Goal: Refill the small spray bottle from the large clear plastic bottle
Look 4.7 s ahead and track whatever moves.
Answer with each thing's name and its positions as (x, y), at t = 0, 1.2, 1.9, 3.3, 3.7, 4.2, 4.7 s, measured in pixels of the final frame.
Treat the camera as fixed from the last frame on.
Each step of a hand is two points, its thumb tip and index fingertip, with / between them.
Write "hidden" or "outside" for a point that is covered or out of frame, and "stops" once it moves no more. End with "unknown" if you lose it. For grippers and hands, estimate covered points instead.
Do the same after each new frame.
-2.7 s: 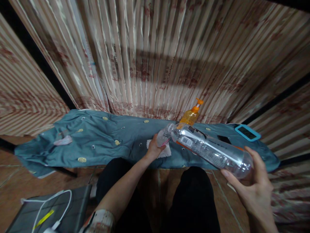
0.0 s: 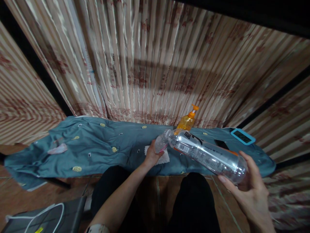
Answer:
right hand: (218, 173)/(237, 152) (222, 171)/(237, 150) (220, 168)/(236, 149) stops

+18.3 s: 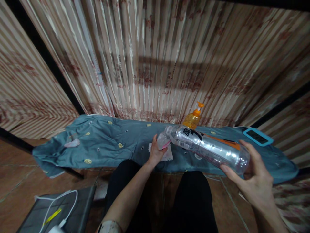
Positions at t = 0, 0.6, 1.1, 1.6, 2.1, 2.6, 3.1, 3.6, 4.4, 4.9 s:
left hand: (166, 148)/(157, 134) (167, 149)/(159, 134) (167, 148)/(160, 135) (167, 149)/(160, 135) (167, 149)/(163, 140) stops

